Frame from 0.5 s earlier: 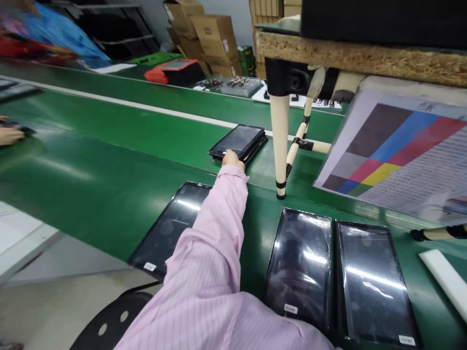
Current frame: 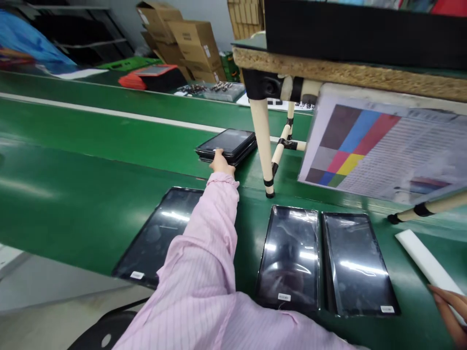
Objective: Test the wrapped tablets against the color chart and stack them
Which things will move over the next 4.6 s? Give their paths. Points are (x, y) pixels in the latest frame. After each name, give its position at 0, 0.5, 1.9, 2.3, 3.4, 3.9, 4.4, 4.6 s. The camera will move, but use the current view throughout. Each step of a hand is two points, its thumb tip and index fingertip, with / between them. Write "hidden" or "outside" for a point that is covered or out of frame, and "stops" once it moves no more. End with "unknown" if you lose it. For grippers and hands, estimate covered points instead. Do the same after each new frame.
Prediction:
white foam strip: (434, 274) (434, 274) (434, 274) (434, 274) (400, 277) (391, 265) (392, 263) (401, 268)
wrapped black tablet: hidden (158, 196) (366, 255) (313, 255) (294, 250) stops

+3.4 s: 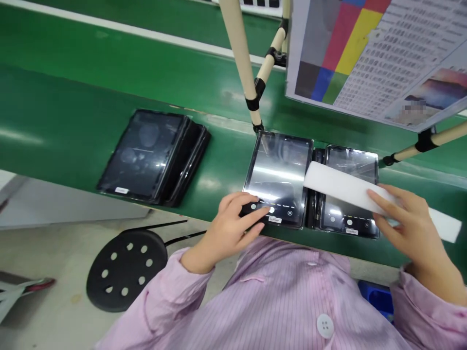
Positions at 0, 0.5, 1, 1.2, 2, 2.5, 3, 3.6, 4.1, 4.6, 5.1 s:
white foam strip: (379, 200) (376, 195) (376, 192) (380, 199) (413, 217) (422, 239) (425, 250) stops
wrapped black tablet: (279, 178) (279, 178) (279, 178) (279, 178) (279, 178) (279, 178) (273, 179) (270, 175) (323, 152) (353, 145) (354, 142)
left hand: (257, 220)/(270, 209) (258, 225)/(270, 213) (223, 199)/(234, 190) (293, 221)/(308, 216) (321, 221)/(341, 209) (276, 222)/(283, 215) (259, 220)/(242, 175) (248, 183)/(243, 169) (256, 205)/(258, 174) (314, 221)/(264, 170) (318, 231)/(262, 170)
right hand: (379, 212)/(369, 191) (367, 198)/(353, 187) (363, 196)/(349, 184) (376, 203)/(360, 189) (412, 222)/(399, 204) (401, 229)/(421, 215) (362, 223)/(372, 200) (345, 211)/(344, 194) (402, 201)/(361, 163) (431, 194)/(371, 161) (431, 196)/(370, 161)

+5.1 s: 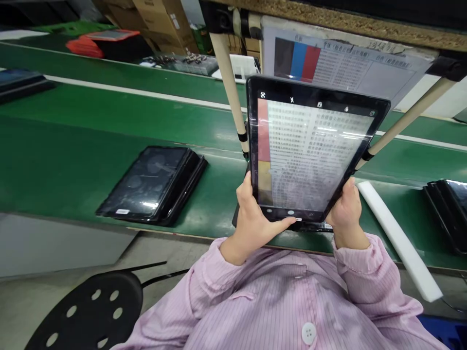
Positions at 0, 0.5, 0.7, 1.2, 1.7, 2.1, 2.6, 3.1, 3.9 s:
wrapped black tablet: (310, 153) (290, 176) (288, 179) (258, 190) stops
wrapped black tablet: (324, 197) (324, 197) (324, 197) (324, 197) (324, 197) (326, 197) (326, 179) (315, 150) (312, 153)
left hand: (295, 217)/(249, 172) (251, 194)/(250, 178) (253, 198)/(251, 182) (243, 187)/(241, 181) (298, 215)/(295, 196) (310, 207)/(303, 191) (298, 204)/(281, 176) (300, 214)/(252, 167) (305, 219)/(253, 171)
right hand: (349, 173)/(322, 163) (349, 176)/(353, 129) (340, 172)/(347, 130) (353, 185)/(352, 179) (351, 200)/(347, 194) (351, 191)/(348, 186) (359, 199)/(361, 179) (358, 173)/(323, 162) (356, 176)/(322, 163)

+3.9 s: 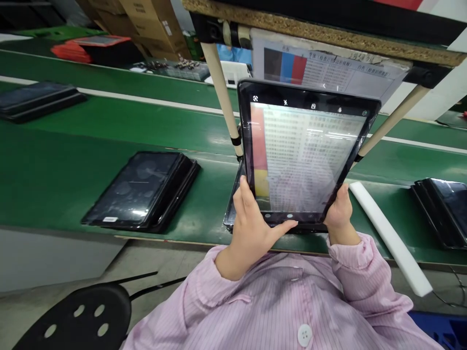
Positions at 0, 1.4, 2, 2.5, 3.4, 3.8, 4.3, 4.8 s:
wrapped black tablet: (303, 156) (316, 196) (315, 196) (315, 196) (316, 198) (288, 190) (254, 195) (276, 200)
left hand: (297, 220)/(244, 174) (301, 201)/(294, 183) (248, 196)/(252, 188) (261, 200)/(266, 194) (304, 212)/(299, 194) (262, 202)/(263, 188) (234, 192)/(232, 185) (255, 200)/(243, 182)
right hand: (344, 176)/(313, 165) (345, 177)/(340, 165) (333, 193)/(324, 186) (335, 200)/(326, 198) (343, 189)/(333, 183) (317, 185)/(318, 170) (268, 191)/(281, 179) (308, 205)/(312, 181)

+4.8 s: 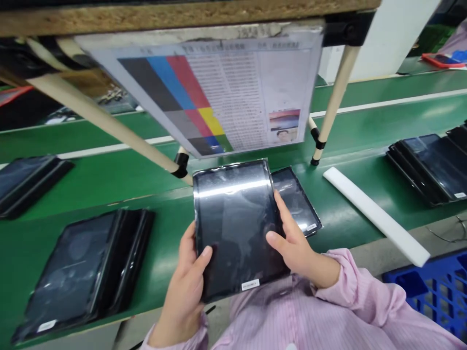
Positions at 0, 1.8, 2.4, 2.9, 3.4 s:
wrapped black tablet: (296, 199) (296, 199) (293, 206) (292, 209) (291, 210)
left hand: (210, 239)/(197, 219) (270, 227)/(276, 221) (249, 184)/(248, 183) (244, 193)/(239, 177) (216, 257)/(229, 245)
right hand: (263, 232)/(273, 190) (353, 191)/(347, 184) (294, 185)/(296, 173) (294, 188)/(298, 176) (301, 188)/(299, 182)

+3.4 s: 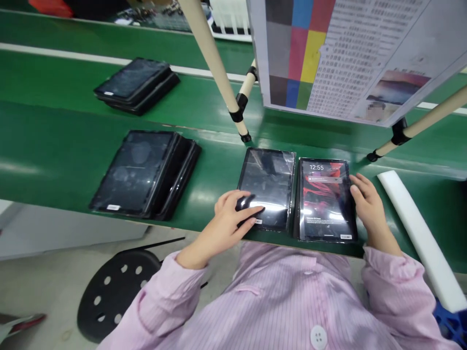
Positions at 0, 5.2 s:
right hand: (351, 182)/(347, 175) (349, 210)/(341, 199)

